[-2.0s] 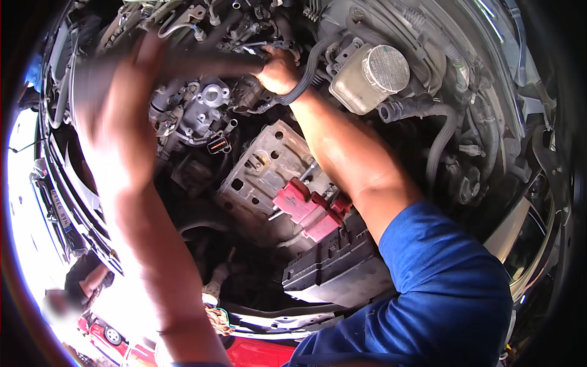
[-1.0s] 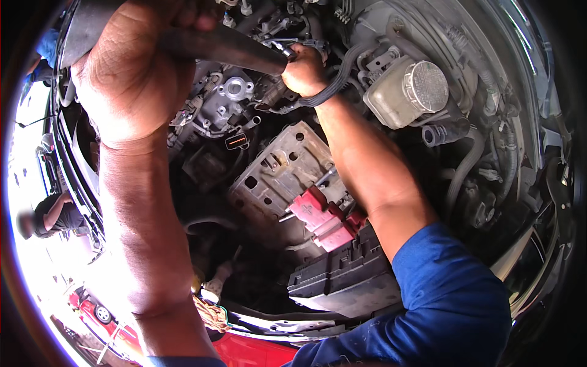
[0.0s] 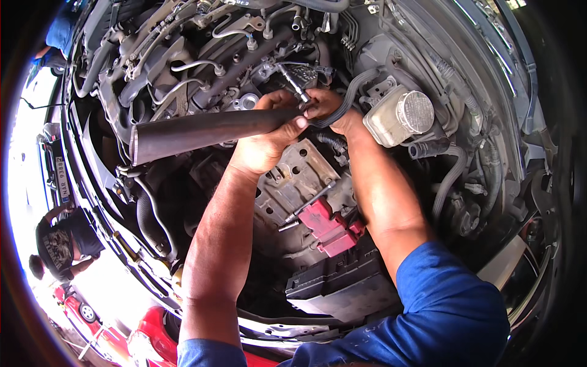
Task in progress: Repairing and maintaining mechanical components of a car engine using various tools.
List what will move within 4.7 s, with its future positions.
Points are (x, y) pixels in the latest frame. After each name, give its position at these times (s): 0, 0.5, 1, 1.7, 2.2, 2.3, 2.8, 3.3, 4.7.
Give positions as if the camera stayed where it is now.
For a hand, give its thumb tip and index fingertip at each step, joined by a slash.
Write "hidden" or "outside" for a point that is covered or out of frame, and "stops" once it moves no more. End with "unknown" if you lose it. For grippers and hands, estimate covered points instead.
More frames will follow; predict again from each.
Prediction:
ratchet wrench with long metal pipe handle: (220, 128) (183, 98) (191, 72) (195, 152) (318, 42) (215, 118) (185, 151) (317, 37) (277, 105)
left hand: (305, 119)/(287, 97) (267, 117)/(266, 110) (273, 106)/(271, 100) (270, 124)/(269, 119) (297, 96)/(287, 91) (280, 114)/(273, 109) (261, 122)/(258, 120) (292, 96)/(282, 89) (308, 34)/(299, 34)
right hand: (302, 115)/(296, 102) (271, 89)/(268, 87) (258, 78)/(249, 84) (258, 70)/(244, 89) (259, 69)/(246, 81) (256, 69)/(244, 80) (258, 67)/(244, 75) (257, 71)/(246, 81) (253, 112)/(251, 100)

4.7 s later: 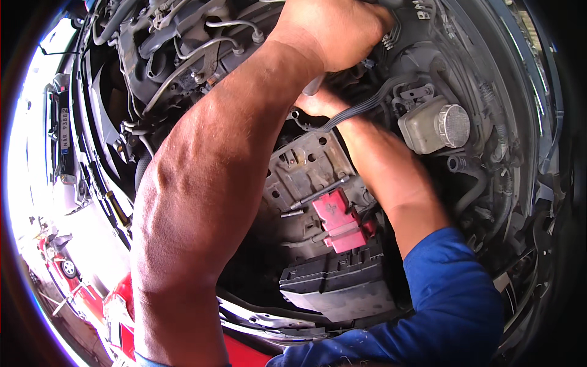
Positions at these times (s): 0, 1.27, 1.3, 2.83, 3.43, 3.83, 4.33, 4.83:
ratchet wrench with long metal pipe handle: (314, 85) (324, 70) (329, 72) (177, 156) (223, 185) (193, 193) (252, 87) (185, 178)
left hand: (375, 21)/(365, 18) (346, 98)/(336, 91) (350, 100)/(341, 94) (124, 196)/(116, 171) (223, 224)/(199, 202) (164, 253)/(151, 233) (238, 118)/(227, 87) (161, 224)/(141, 191)
right hand: (282, 88)/(282, 76) (322, 91)/(318, 75) (328, 89)/(322, 75) (238, 134)/(243, 129) (228, 134)/(236, 121) (236, 134)/(246, 117) (218, 129)/(226, 107) (230, 127)/(240, 119)

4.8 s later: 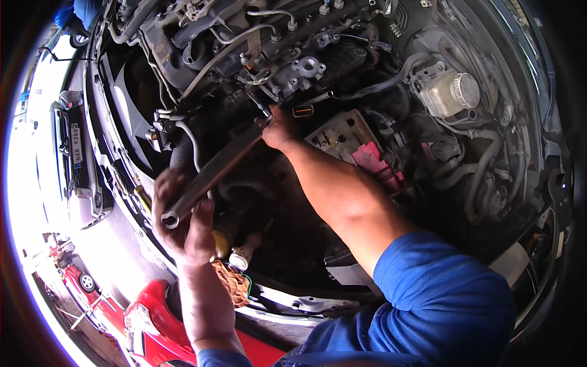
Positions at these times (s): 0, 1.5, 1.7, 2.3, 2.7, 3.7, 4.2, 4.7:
ratchet wrench with long metal pipe handle: (218, 167) (199, 163) (188, 159) (262, 84) (232, 141) (319, 55) (324, 51) (215, 117)
left hand: (207, 205)/(182, 173) (130, 170)/(129, 137) (64, 186)/(68, 162) (85, 104)/(138, 46) (128, 213)/(129, 178) outside outside (237, 56)/(242, 35)
right hand: (254, 120)/(263, 111) (272, 140)/(273, 133) (290, 134)/(295, 123) (299, 97)/(299, 92) (286, 101)/(287, 96) (286, 100)/(289, 91) (285, 98)/(287, 91) (281, 102)/(287, 96)

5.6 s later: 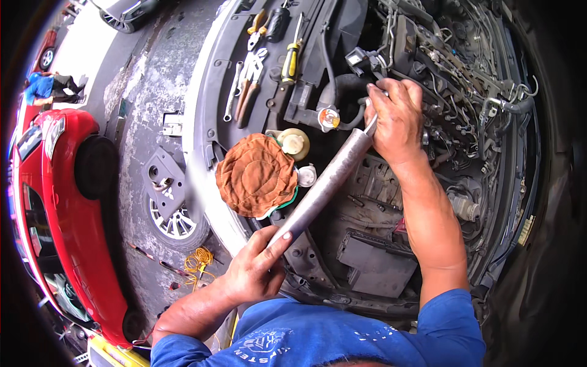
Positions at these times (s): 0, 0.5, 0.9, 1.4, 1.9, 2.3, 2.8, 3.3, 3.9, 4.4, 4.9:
ratchet wrench with long metal pipe handle: (326, 185) (259, 152) (254, 143) (250, 126) stops
orange and green rag: (257, 176) (257, 176) (257, 176) (257, 176) (264, 167) (281, 169) (244, 204) (293, 208) (309, 212) (337, 232) (266, 172)
left hand: (272, 262)/(291, 230) (246, 226)/(244, 204) (246, 205)/(244, 180) (236, 181)/(239, 156) (264, 175)/(264, 161) (270, 168)/(272, 159) (272, 190)/(285, 166) (288, 195)/(301, 185) (306, 226)/(328, 208) (317, 226)/(350, 211) (280, 184)/(268, 152)
right hand: (373, 105)/(373, 87) (273, 82)/(279, 62) (292, 98)/(280, 76) (285, 192)/(287, 181) (325, 183)/(320, 180) (412, 225)/(356, 202) (274, 275)/(288, 245) (305, 222)/(309, 212) (313, 267)/(297, 223) (318, 252)/(320, 219) (502, 248)/(506, 246)

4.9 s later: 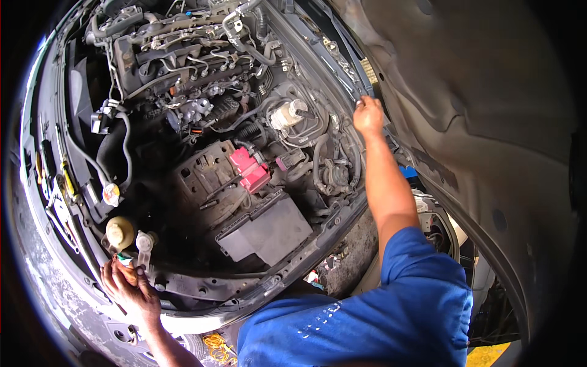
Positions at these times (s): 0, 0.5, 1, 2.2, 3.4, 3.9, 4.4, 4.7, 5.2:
orange and green rag: (126, 271) (145, 256) (137, 267) stops
long socket extension bar: (223, 187) (223, 187) (223, 187) (223, 187) (292, 178) (285, 199) (270, 198) (262, 226) (258, 253)
short metal socket bit: (208, 205) (208, 205) (208, 205) hidden hidden hidden (186, 221) hidden hidden
left hand: (137, 268)/(112, 257) (161, 264)/(129, 251) (194, 237)/(187, 220) (191, 193)/(191, 188) (236, 189)/(236, 188) (232, 188)/(230, 182) (220, 221)/(224, 212) (220, 283)/(217, 269) (236, 326)/(219, 309)
right hand: (360, 100)/(362, 95) (362, 95)/(364, 95) (364, 93)/(370, 89) (228, 194)/(219, 168) (287, 174)/(299, 173) (283, 198)/(296, 194) (257, 220)/(271, 215) (254, 270)/(268, 261) (265, 310)/(275, 298)

